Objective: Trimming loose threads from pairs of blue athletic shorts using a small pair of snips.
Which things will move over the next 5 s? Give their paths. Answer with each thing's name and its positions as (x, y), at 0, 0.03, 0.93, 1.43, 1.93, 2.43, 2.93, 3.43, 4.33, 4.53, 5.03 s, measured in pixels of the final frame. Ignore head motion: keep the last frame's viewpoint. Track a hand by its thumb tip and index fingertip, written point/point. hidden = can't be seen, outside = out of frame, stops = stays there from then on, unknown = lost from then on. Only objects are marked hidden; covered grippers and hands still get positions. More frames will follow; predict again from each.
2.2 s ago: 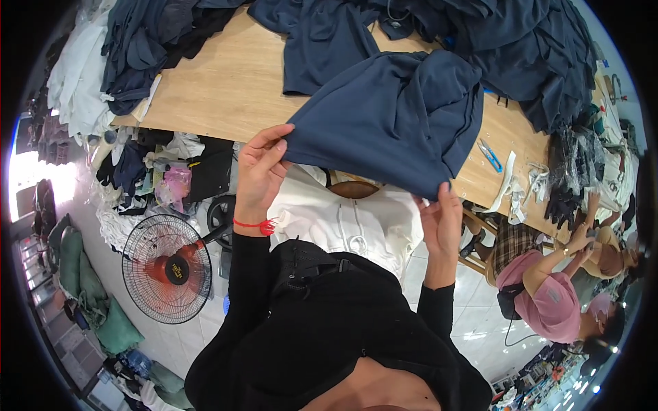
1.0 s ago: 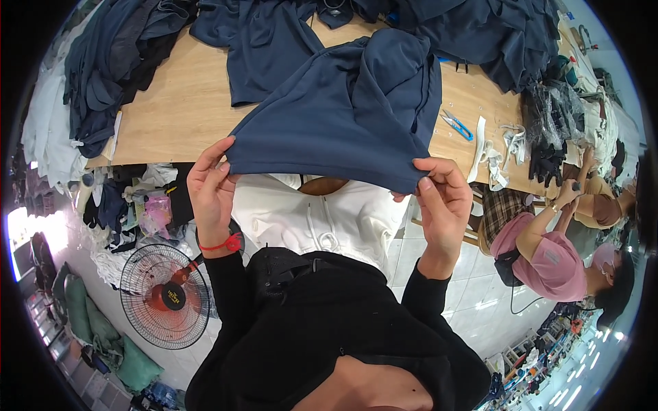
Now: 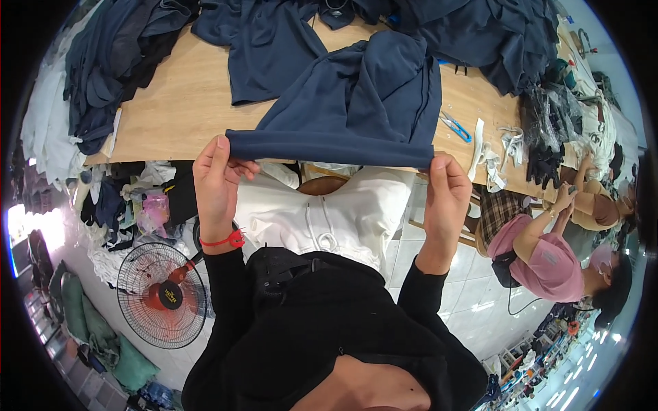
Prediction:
navy blue athletic shorts: (355, 105) (355, 104) (366, 97) (358, 105) (354, 122) (368, 112) (361, 119) (355, 125) (362, 101) (361, 101) (351, 101)
left hand: (220, 139)/(242, 146) (222, 137)/(242, 142) (297, 138)/(292, 125) (235, 132)/(249, 126) (233, 137)/(247, 138) (274, 152)/(298, 138) (259, 165)/(294, 143) (244, 164)/(255, 138) (354, 172)/(376, 182) (333, 156)/(351, 160) (265, 148)/(291, 127)
right hand: (443, 159)/(430, 160) (438, 158)/(428, 157) (400, 127)/(402, 118) (429, 154)/(423, 147) (428, 169)/(420, 172) (403, 167)/(398, 167) (416, 164)/(412, 168) (438, 170)/(438, 179) (397, 160)/(388, 156) (388, 168)/(379, 162) (352, 159)/(344, 152)

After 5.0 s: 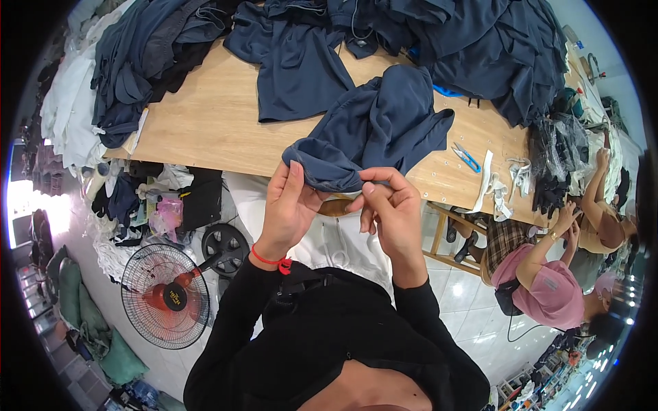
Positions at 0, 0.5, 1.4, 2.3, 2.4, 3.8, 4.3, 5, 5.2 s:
small blue thread snips: (467, 158) (467, 158) (467, 158) (424, 183) (416, 191) (374, 199) (387, 195) (370, 200) (371, 200)
left hand: (292, 165)/(317, 148) (324, 179)/(338, 161) (313, 163)/(306, 143) (331, 179)/(306, 134) (332, 180)/(307, 134) (335, 188)/(310, 141) (325, 180)/(311, 144) (335, 189)/(325, 158) (337, 190)/(326, 160)
right hand: (370, 182)/(363, 175) (362, 169)/(356, 166) (355, 185)/(353, 175) (426, 187)/(430, 170) (402, 197)/(413, 177) (360, 202)/(380, 195) (369, 200)/(389, 192) (354, 205)/(375, 193) (358, 203)/(377, 197)

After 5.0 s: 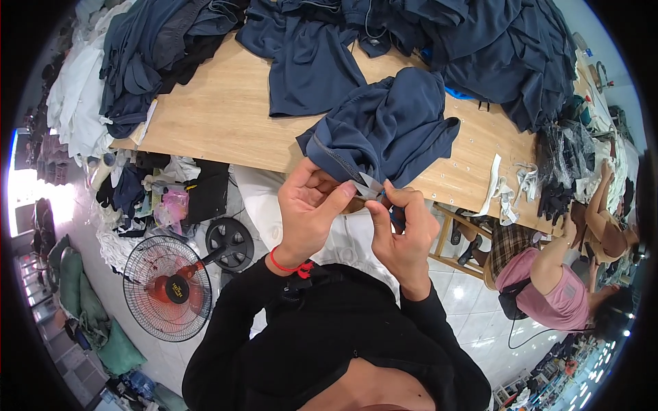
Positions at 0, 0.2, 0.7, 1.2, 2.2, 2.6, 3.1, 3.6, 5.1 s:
navy blue athletic shorts: (380, 129) (382, 129) (382, 128) (381, 128) (381, 128) (382, 127) (383, 126) (385, 130) (356, 132)
small blue thread snips: (382, 197) (384, 198) (397, 193) (389, 198) (387, 198) (389, 196) (396, 196) (454, 180) (470, 159)
left hand: (347, 186)/(339, 155) (350, 186)/(340, 156) (346, 183)/(338, 153) (343, 181)/(322, 140) (344, 182)/(321, 142) unknown
right hand: (366, 202)/(387, 191) (370, 200)/(389, 195) (383, 194)/(400, 189) (375, 200)/(393, 193) (374, 199)/(390, 199) (379, 198)/(395, 194) (376, 179)/(386, 178) (438, 164)/(428, 169) (431, 159)/(436, 155)

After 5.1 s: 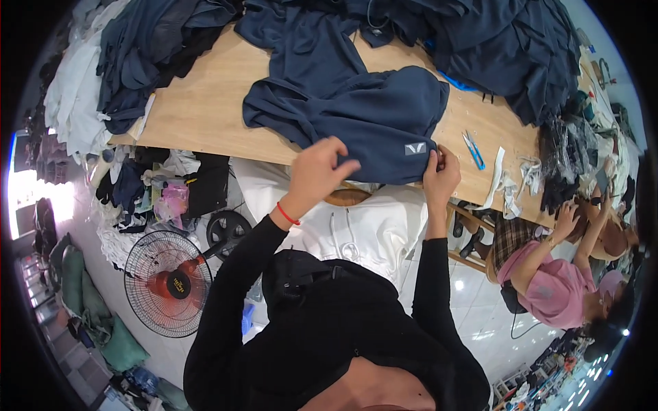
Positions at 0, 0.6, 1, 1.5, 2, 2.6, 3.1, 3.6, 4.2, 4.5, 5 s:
navy blue athletic shorts: (358, 123) (361, 121) (366, 123) (366, 129) outside (346, 89) (348, 88) (347, 125) (350, 141) (348, 141) (353, 126)
left hand: (354, 164)/(339, 159) (270, 124)/(243, 109) (326, 150)/(324, 146) (340, 106)/(334, 98) (189, 39)/(192, 31) (302, 158)/(295, 136) (292, 126)/(301, 120) (239, 133)/(246, 140) (214, 145)/(224, 169) (216, 150)/(227, 174) (224, 135)/(272, 128)
right hand: (434, 152)/(440, 148) (436, 151)/(439, 147) (430, 170)/(434, 159) (428, 93)/(433, 94) (549, 90)/(560, 83) (400, 167)/(409, 152) (427, 147)/(426, 136) (449, 155)/(451, 145) (485, 174)/(491, 159) (488, 178)/(492, 158) (497, 166)/(489, 158)

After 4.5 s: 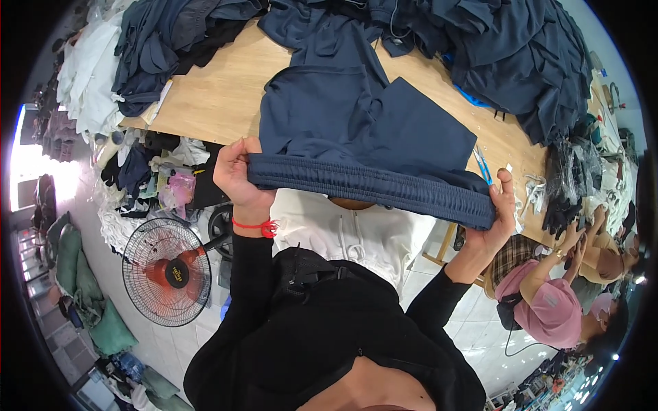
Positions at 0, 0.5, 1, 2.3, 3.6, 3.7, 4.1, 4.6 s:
navy blue athletic shorts: (365, 144) (370, 129) (374, 131) (385, 145) (370, 150) (370, 148) (369, 144) (365, 151)
left hand: (233, 141)/(242, 166) (241, 128)/(290, 125) (233, 137)/(279, 121) (328, 157)/(336, 172) (351, 173)/(350, 146) (356, 180)/(358, 148) (360, 184)/(365, 167) (339, 179)/(337, 184)
right hand: (495, 190)/(500, 171) (504, 179)/(497, 171) (510, 191)/(506, 180) (447, 153)/(439, 137) (388, 200)/(383, 193) (394, 183)/(392, 172) (368, 191)/(371, 170) (381, 172)/(379, 169)

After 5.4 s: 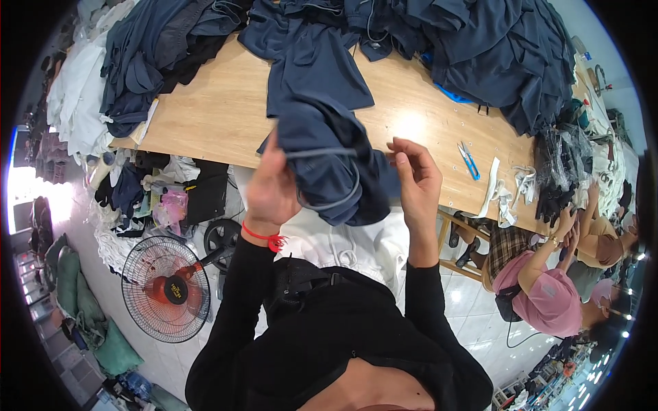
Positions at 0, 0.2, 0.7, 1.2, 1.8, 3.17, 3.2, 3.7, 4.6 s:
navy blue athletic shorts: (331, 159) (304, 145) (316, 141) (309, 139) (314, 152) (320, 159) (321, 158) (316, 158) (320, 162)
left hand: (259, 148)/(298, 118) (206, 165)/(273, 114) (265, 144)/(295, 133) (292, 154)/(293, 133) (321, 172)/(319, 163) (328, 183)/(320, 166) (322, 180)/(318, 164) (297, 166)/(307, 146) (288, 190)/(314, 128)
right hand: (400, 153)/(397, 139) (372, 179)/(365, 171) (380, 155)/(379, 150) (367, 181)/(377, 166) (352, 193)/(349, 175) (364, 182)/(370, 174) (361, 185)/(368, 174) (379, 185)/(376, 170) (336, 174)/(332, 152)

